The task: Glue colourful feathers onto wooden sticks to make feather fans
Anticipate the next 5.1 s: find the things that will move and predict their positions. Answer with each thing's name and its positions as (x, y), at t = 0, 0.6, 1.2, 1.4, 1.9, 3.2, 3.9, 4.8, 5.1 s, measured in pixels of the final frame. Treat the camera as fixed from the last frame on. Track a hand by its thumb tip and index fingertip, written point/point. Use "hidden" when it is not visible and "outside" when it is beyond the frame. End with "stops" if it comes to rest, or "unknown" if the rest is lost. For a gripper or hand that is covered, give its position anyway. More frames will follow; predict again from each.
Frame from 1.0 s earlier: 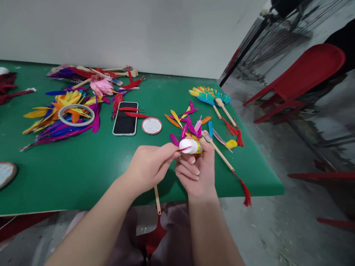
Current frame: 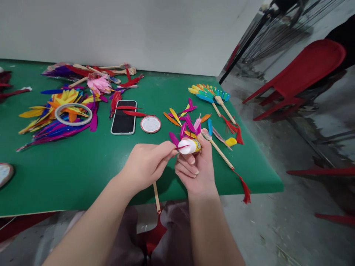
magenta feather: (180, 148) (176, 145) (177, 147) (178, 148) (180, 152) (181, 156) (181, 155) (177, 149) (180, 145)
left hand: (173, 151)/(170, 157) (172, 147)/(169, 156) (173, 150)/(169, 161) (173, 151)/(168, 162) (175, 154)/(170, 164) (174, 158)/(166, 168) (176, 157)/(170, 165) (172, 152)/(168, 158) (171, 151)/(175, 147)
right hand: (197, 131)/(190, 147) (198, 131)/(189, 145) (199, 131)/(187, 142) (199, 131)/(187, 143) (198, 132)/(187, 143) (204, 127)/(189, 146) (195, 130)/(188, 148) (190, 133)/(184, 146) (190, 133)/(185, 145)

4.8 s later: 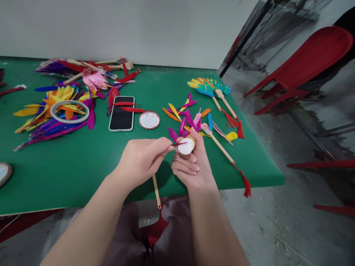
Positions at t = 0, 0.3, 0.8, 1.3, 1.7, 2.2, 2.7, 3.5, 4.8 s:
yellow and white glue stick: (187, 145) (187, 143) (187, 142) (189, 141) (192, 140) (192, 139) (190, 139) stops
left hand: (171, 147)/(167, 153) (170, 146)/(174, 143) (170, 148)/(175, 147) (169, 147)/(174, 144) (172, 148)/(176, 143) (173, 148)/(176, 145) (172, 151)/(176, 149) (175, 152)/(177, 150) (172, 147)/(176, 146)
right hand: (190, 127)/(184, 141) (190, 127)/(185, 140) (191, 128)/(190, 142) (193, 129)/(193, 145) (194, 130)/(195, 141) (196, 130)/(196, 142) (196, 128)/(196, 144) (194, 128)/(196, 145) (193, 128)/(193, 144)

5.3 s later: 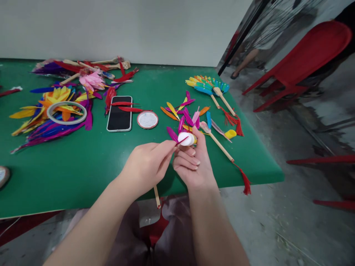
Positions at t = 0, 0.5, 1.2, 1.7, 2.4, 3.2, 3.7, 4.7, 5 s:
yellow and white glue stick: (187, 139) (189, 138) (188, 139) (189, 139) (194, 134) (178, 135) (165, 139) stops
magenta feather: (179, 143) (180, 145) (178, 142) (181, 146) (175, 142) (133, 150) (134, 153) (135, 156) (136, 155)
left hand: (172, 150)/(174, 151) (176, 151)/(177, 160) (174, 148)/(176, 155) (176, 151)/(176, 160) (172, 145)/(177, 155) (134, 148)/(136, 151) (133, 148)/(135, 153) (135, 151)/(136, 155) (136, 151)/(136, 155)
right hand: (193, 124)/(193, 144) (196, 125)/(194, 144) (196, 123)/(192, 144) (198, 123)/(192, 143) (204, 121)/(193, 133) (174, 136)/(177, 126) (157, 141)/(165, 131) (163, 161)/(156, 154) (153, 162)/(144, 158)

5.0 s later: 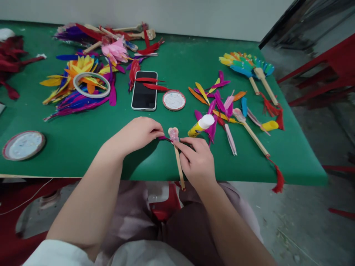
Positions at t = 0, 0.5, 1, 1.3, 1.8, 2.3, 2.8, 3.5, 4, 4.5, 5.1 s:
magenta feather: (162, 138) (162, 139) (161, 138) (153, 133) (160, 138) (161, 137) (161, 136) (160, 134) (166, 138) (166, 138) hidden
left hand: (164, 133)/(162, 137) (164, 135)/(160, 137) (161, 133)/(158, 136) (147, 121)/(147, 122) (167, 134)/(162, 136) (165, 134)/(162, 134) (165, 131)/(162, 129) (166, 138)/(166, 136) (168, 137)/(170, 139) (170, 136)/(171, 141) (170, 136)/(171, 140)

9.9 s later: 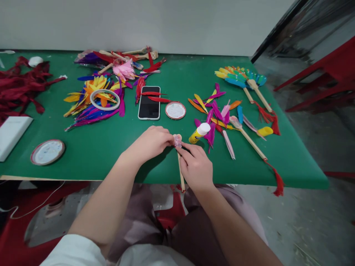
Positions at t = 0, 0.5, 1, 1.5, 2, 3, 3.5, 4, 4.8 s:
magenta feather: hidden (159, 138) (164, 141) (166, 142) (168, 145) (170, 145) (170, 145) (170, 145) (162, 139)
left hand: (172, 142)/(173, 145) (150, 124)/(155, 124) (163, 136)/(165, 137) (170, 144)/(171, 145) (170, 143)/(172, 146) (171, 143)/(173, 146) (171, 143)/(172, 146) (171, 144)/(172, 146) (158, 111)/(156, 99)

